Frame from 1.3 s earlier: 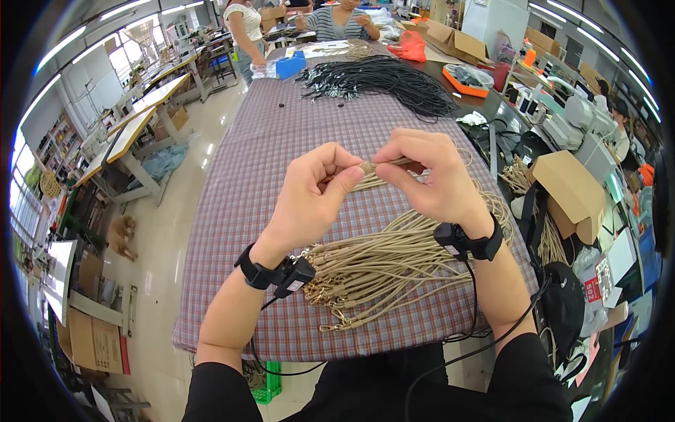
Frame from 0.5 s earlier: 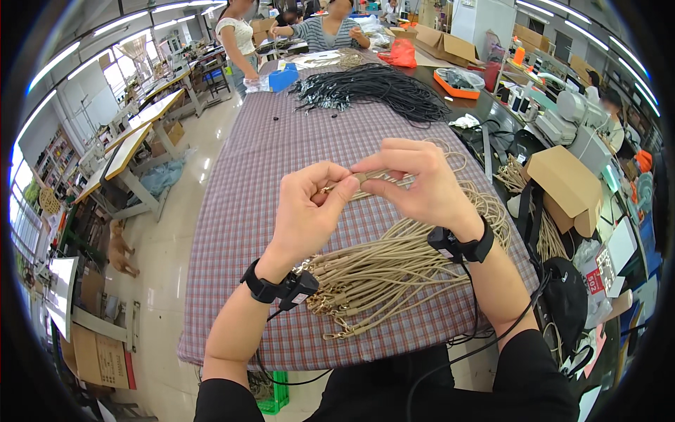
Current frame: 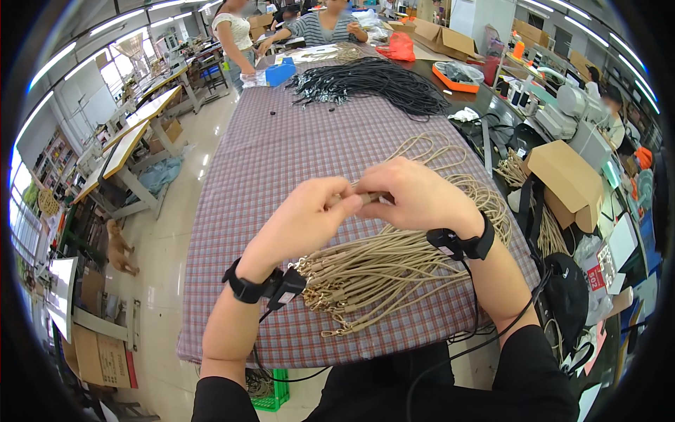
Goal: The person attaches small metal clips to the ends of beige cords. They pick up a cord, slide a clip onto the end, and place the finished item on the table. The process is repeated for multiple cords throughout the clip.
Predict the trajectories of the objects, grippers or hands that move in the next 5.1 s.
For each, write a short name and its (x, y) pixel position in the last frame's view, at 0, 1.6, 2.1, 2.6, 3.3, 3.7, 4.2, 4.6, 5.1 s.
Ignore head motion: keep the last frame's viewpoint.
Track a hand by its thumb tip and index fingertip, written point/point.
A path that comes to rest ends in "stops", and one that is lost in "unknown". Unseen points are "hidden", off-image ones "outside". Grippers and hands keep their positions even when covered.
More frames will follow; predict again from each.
beige cord with metal clip: (369, 197) (352, 183) (370, 177) (361, 178) (380, 168) (376, 170) (369, 177) (377, 168) (380, 175)
left hand: (356, 203)/(349, 215) (342, 184)/(338, 189) (343, 176)/(348, 179) (338, 177)/(344, 179) (332, 175)/(339, 168) (335, 176)/(338, 169) (335, 175)/(342, 175) (347, 183)/(345, 176) (350, 185)/(347, 182)
right hand: (360, 211)/(365, 201) (356, 181)/(354, 188) (362, 181)/(363, 177) (365, 186)/(365, 189) (366, 179)/(365, 182) (363, 179)/(365, 183) (364, 189)/(359, 186) (367, 182)/(370, 179) (364, 182)/(368, 182)

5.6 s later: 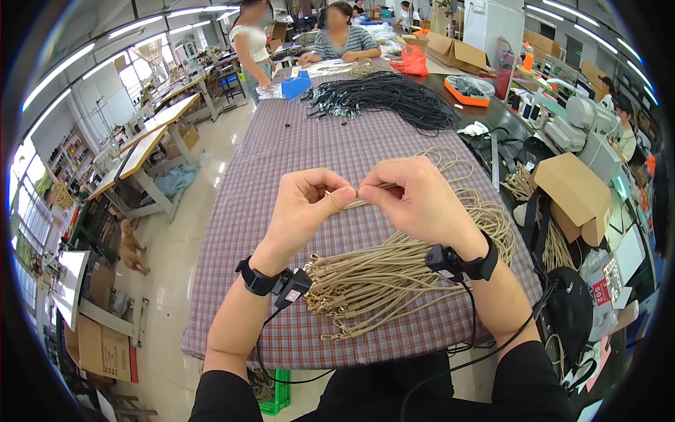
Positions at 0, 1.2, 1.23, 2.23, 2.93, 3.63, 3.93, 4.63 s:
beige cord with metal clip: (384, 187) (358, 194) (359, 194) (406, 236) hidden hidden hidden hidden
beige cord with metal clip: hidden hidden hidden (381, 197) (381, 197) (354, 209) (349, 215) (348, 227)
left hand: (350, 191)/(350, 194) (346, 191)/(349, 193) (346, 191)/(350, 193) (326, 267)/(331, 246) (311, 207)/(314, 206) (278, 167)/(247, 138) (276, 161)/(239, 131) (284, 163)/(245, 131)
right hand: (365, 193)/(369, 191) (369, 196)/(370, 198) (369, 197)/(370, 198) (454, 198)/(461, 184) (401, 209)/(399, 185) (382, 232)/(373, 214) (378, 232)/(375, 217) (384, 230)/(390, 223)

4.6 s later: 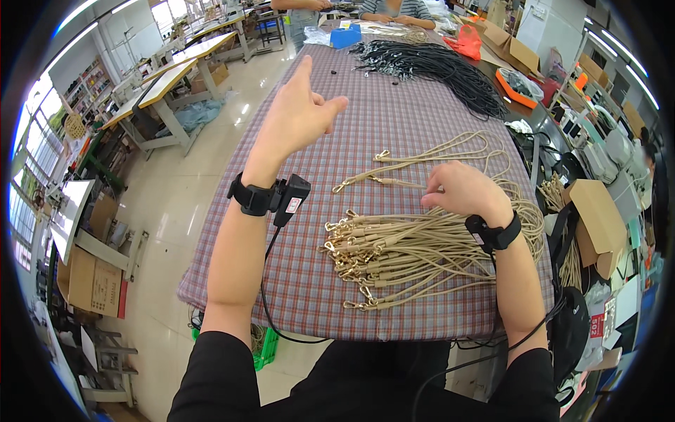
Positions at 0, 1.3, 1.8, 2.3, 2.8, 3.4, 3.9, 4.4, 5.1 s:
beige cord with metal clip: (420, 187) (465, 138) (501, 141) (500, 134) (489, 122) (500, 141) (505, 143) (521, 146) (526, 148)
left hand: (344, 102)/(303, 60) (386, 140)/(388, 139) (405, 141)/(406, 134) (415, 142)/(416, 142) (420, 141)/(421, 143) (428, 141)/(430, 142) (410, 145)/(411, 143) (413, 131)/(417, 138) (416, 143)/(419, 150)
right hand: (428, 200)/(434, 194) (487, 135)/(497, 137) (437, 148)/(432, 133) (444, 145)/(444, 141) (439, 148)/(437, 139) (437, 150)/(435, 138) (448, 144)/(449, 139) (441, 144)/(442, 143) (434, 153)/(438, 142)

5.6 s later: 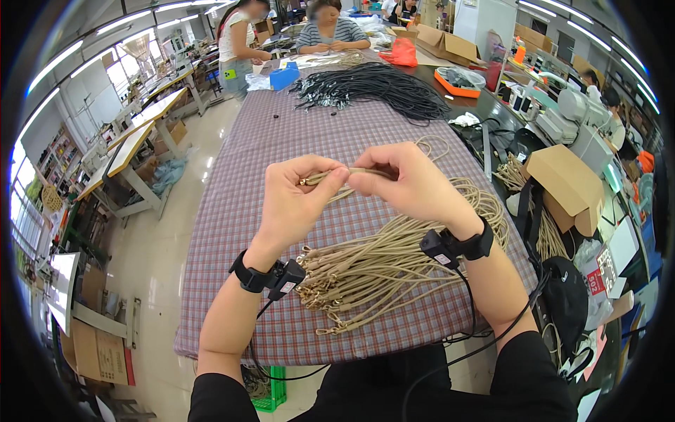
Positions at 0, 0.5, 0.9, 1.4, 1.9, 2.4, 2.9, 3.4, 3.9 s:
beige cord with metal clip: (365, 171) (351, 178) (365, 169) (354, 172) (351, 177) (349, 168) (349, 171) (376, 168) (345, 173)
left hand: (343, 172)/(347, 170) (346, 174)/(345, 180) (339, 170)/(340, 183) (339, 171)/(339, 175) (341, 177)/(338, 186) (331, 175)/(334, 176) (337, 177)/(340, 176) (338, 176)/(343, 177) (332, 179)/(336, 170)
right hand: (353, 180)/(355, 183) (354, 174)/(356, 187) (353, 175)/(355, 173) (360, 170)/(359, 178) (359, 176)/(358, 181) (360, 168)/(363, 171) (357, 169)/(357, 172) (354, 170)/(353, 171) (357, 175)/(358, 176)

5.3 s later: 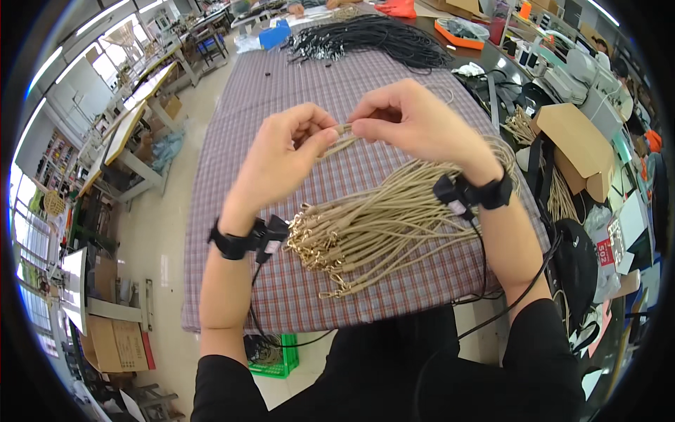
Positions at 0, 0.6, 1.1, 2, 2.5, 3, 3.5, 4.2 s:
beige cord with metal clip: (346, 129) (382, 189) hidden hidden hidden hidden hidden hidden
beige cord with metal clip: (340, 148) (340, 148) (357, 138) (367, 91) (348, 115) (338, 111) (331, 111) (331, 118)
left hand: (331, 135)/(329, 136) (329, 214)/(325, 201) (306, 176)/(295, 164) (278, 115)/(276, 117) (337, 132)/(334, 140) (328, 122)/(326, 136) (322, 112)/(325, 135) (317, 105)/(313, 156)
right hand: (357, 132)/(359, 130) (379, 176)/(358, 133) (378, 115)/(384, 38) (416, 118)/(419, 103) (346, 144)/(337, 126) (341, 134)/(338, 119) (336, 129)/(343, 117) (337, 135)/(337, 122)

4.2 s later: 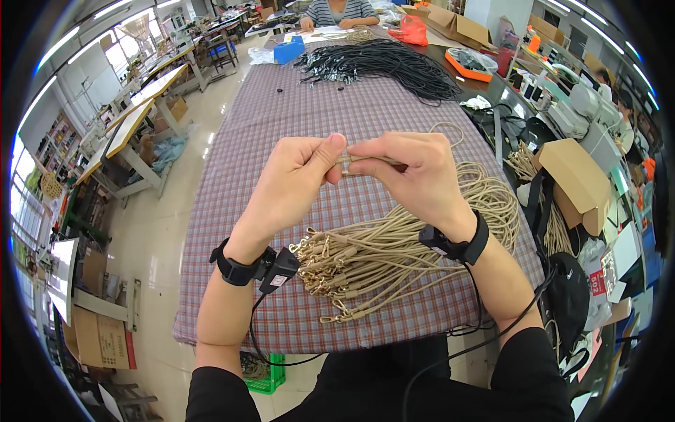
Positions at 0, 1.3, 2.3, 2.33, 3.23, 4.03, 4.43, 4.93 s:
beige cord with metal clip: (367, 158) (367, 159) (372, 169) (373, 174) hidden hidden hidden hidden
beige cord with metal clip: (437, 126) (437, 126) (437, 126) (437, 126) (368, 174) (371, 160) (383, 142) (379, 146)
left hand: (340, 134)/(331, 184) (343, 154)/(349, 156) (340, 170)/(341, 168) (339, 177)/(339, 174) (332, 185)/(332, 176) (343, 159)/(353, 152) (343, 160)/(352, 151) (349, 157)/(351, 154)
right hand: (356, 166)/(358, 153) (375, 165)/(369, 164) (386, 175)/(383, 175) (389, 178)/(387, 177) (371, 186)/(362, 160) (376, 169)/(373, 168) (381, 154)/(376, 151) (374, 154)/(377, 155)

